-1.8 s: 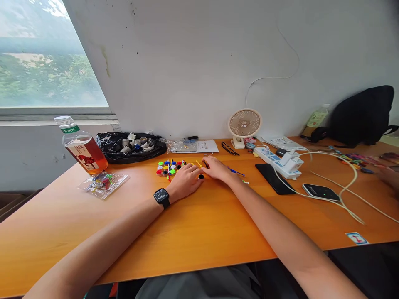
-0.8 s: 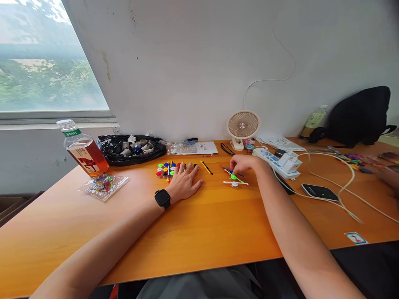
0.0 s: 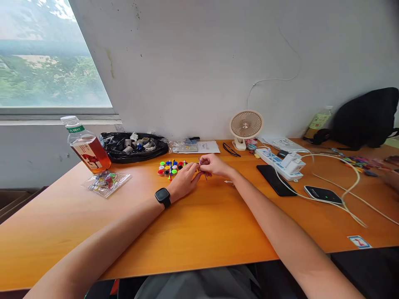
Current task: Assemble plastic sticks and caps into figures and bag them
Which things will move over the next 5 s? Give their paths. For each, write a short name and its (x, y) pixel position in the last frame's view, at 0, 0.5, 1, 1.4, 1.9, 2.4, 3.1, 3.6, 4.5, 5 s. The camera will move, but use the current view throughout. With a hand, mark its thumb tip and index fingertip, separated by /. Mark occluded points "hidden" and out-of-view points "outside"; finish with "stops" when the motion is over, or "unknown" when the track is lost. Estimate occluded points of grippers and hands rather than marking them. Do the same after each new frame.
blue plastic stick: (203, 173) (203, 170) (210, 164) (214, 165) stops
blue plastic cap: (201, 169) (201, 176) (195, 177) hidden hidden hidden hidden hidden hidden hidden
red plastic stick: hidden hidden hidden hidden (225, 164) (228, 163) (227, 153) (202, 169) (203, 166) (210, 167)
red plastic cap: hidden hidden hidden hidden (229, 165) (229, 164) (215, 166) (201, 168) (202, 166) (205, 177)
left hand: (201, 173)/(203, 170) (202, 181)/(205, 179) (199, 178)/(201, 180) (196, 181)/(199, 179) (200, 175)/(207, 169) (203, 181)/(204, 180) (200, 175)/(199, 167) (201, 173)/(203, 172) (202, 175)/(203, 174) (205, 180)/(202, 182)
right hand: (199, 169)/(202, 168) (203, 170)/(204, 172) (213, 161)/(209, 159) (227, 167)/(230, 166) (228, 166)/(227, 167) (229, 160)/(229, 162) (225, 155)/(224, 154) (201, 170)/(201, 167) (201, 173)/(200, 169) (211, 163)/(210, 158)

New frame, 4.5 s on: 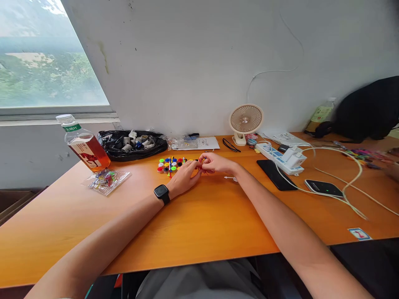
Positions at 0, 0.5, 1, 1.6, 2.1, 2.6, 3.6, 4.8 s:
red plastic stick: (201, 162) (209, 163) stops
red plastic cap: (201, 162) (204, 173) (201, 169) (197, 165) stops
green plastic stick: (233, 171) (233, 171) (233, 171) (228, 161) (207, 158) (204, 161) (207, 156) (213, 154)
green plastic cap: (232, 171) (232, 171) (232, 171) (227, 161) hidden hidden (206, 154) (205, 177)
left hand: (201, 171)/(202, 170) (204, 176)/(202, 178) (203, 176)/(204, 172) (198, 172)/(194, 161) (200, 174)/(201, 165) (199, 173)/(199, 162) (197, 167)/(195, 154) (208, 180)/(208, 178)
right hand: (200, 169)/(199, 165) (210, 159)/(209, 154) (220, 166)/(227, 163) (228, 163)/(228, 163) (210, 160)/(209, 159) (208, 162)/(207, 161) (206, 154)/(208, 155) (213, 156)/(211, 155)

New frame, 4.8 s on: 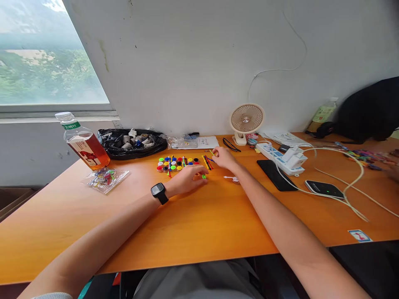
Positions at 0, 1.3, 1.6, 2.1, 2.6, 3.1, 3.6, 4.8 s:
green plastic stick: (213, 154) (208, 163) (208, 163) (208, 163) (208, 163) (207, 161) (208, 163) (201, 163)
green plastic cap: (204, 176) (188, 167) stops
white plastic stick: (231, 178) (235, 177) (215, 165) (201, 164) (213, 156) (208, 161) (209, 162) (200, 162)
white plastic cap: (235, 179) (236, 179) (216, 165) (201, 165) (198, 174) (198, 173) (197, 171) hidden
left hand: (208, 180)/(207, 178) (192, 168)/(193, 166) (198, 162)/(198, 157) (202, 167)/(203, 165) (202, 177)/(204, 178) (202, 177)/(205, 176) (205, 182)/(209, 185) (198, 177)/(200, 173)
right hand: (213, 156)/(211, 154) (237, 183)/(235, 177) (211, 165)/(215, 164) (199, 164)/(202, 162) (211, 159)/(211, 163) (207, 164)/(206, 161) (206, 164)/(204, 161) (200, 168)/(199, 167)

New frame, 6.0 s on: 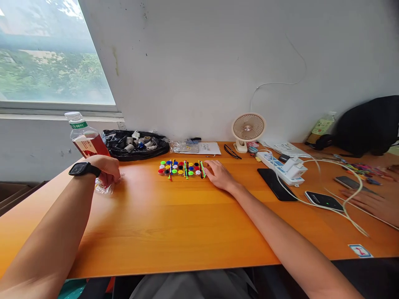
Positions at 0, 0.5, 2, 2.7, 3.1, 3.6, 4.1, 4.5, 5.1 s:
clear plastic bag: (107, 183) (169, 166) (242, 129) hidden hidden hidden hidden hidden hidden
green plastic stick: hidden (178, 173) hidden (221, 170) (221, 170) (223, 171) (223, 160) (209, 142) (214, 150)
green plastic cap: hidden (180, 173) hidden (221, 171) (221, 171) (222, 171) (219, 159) (209, 143) hidden
blue plastic stick: hidden (176, 190) (237, 162) stops
red stick with cap: hidden (172, 175) (237, 172) stops
white stick with cap: hidden hidden (235, 170) (235, 170) (243, 171) stops
left hand: (120, 187)/(112, 182) (165, 155)/(162, 158) (219, 156)/(214, 145) (184, 134)/(182, 139) (202, 155)/(203, 155) (218, 172)/(218, 166) (220, 161)/(220, 159) (213, 147)/(208, 135) (216, 156)/(212, 149)
right hand: (205, 168)/(203, 164) (194, 180)/(187, 170) (245, 122)/(245, 121) (219, 164)/(223, 159) (228, 168)/(232, 166) (235, 165)/(236, 162) (217, 155)/(224, 157) (209, 144)/(211, 144) (213, 155)/(214, 154)

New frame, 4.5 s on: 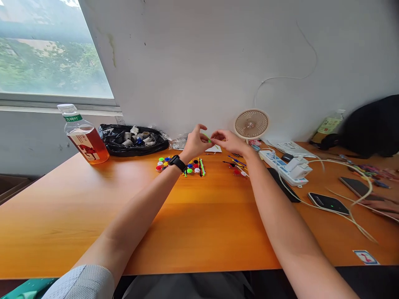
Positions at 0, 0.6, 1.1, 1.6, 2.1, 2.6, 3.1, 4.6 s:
green plastic stick: (209, 139) (214, 148) (217, 156) (220, 162) stops
green plastic cap: (209, 140) hidden hidden hidden (207, 162) stops
black plastic stick: (232, 163) hidden hidden hidden (232, 163) (234, 156) (218, 146) (225, 166)
black plastic cap: hidden hidden hidden hidden hidden (233, 155) (218, 147) (213, 162)
left hand: (213, 144)/(208, 131) (216, 154)/(212, 147) (217, 158)/(211, 152) (215, 166)/(212, 164) (210, 165)/(210, 163) (209, 164)/(211, 162) (221, 148)/(220, 145) (214, 166)/(214, 163)
right hand: (209, 141)/(211, 141) (213, 152)/(214, 151) (210, 156)/(215, 156) (218, 163)/(219, 162) (234, 168)/(234, 165) (228, 153)/(230, 154) (217, 146)/(219, 145) (237, 160)/(237, 160)

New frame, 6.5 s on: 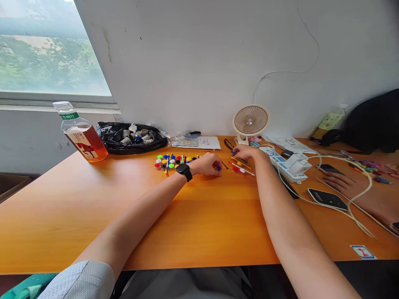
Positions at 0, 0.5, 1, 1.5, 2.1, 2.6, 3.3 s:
blue plastic stick: (234, 152) (221, 158) (220, 160) (220, 160) (220, 160) (220, 160) hidden
blue plastic cap: (218, 168) (212, 166) hidden hidden (208, 163) (208, 163) hidden
yellow stick with cap: (239, 164) (239, 163) (239, 162) (238, 159) (215, 137) (217, 137) (220, 156)
left hand: (219, 175)/(220, 171) (214, 171)/(215, 168) (210, 166)/(213, 161) (213, 166)/(215, 160) (217, 139)/(216, 138) (216, 142)/(216, 139) (216, 164)/(217, 162)
right hand: (233, 160)/(233, 158) (226, 156)/(223, 155) (241, 167)/(241, 162) (240, 164)/(241, 160) (214, 138)/(216, 137) (214, 141)/(217, 139) (220, 153)/(220, 153)

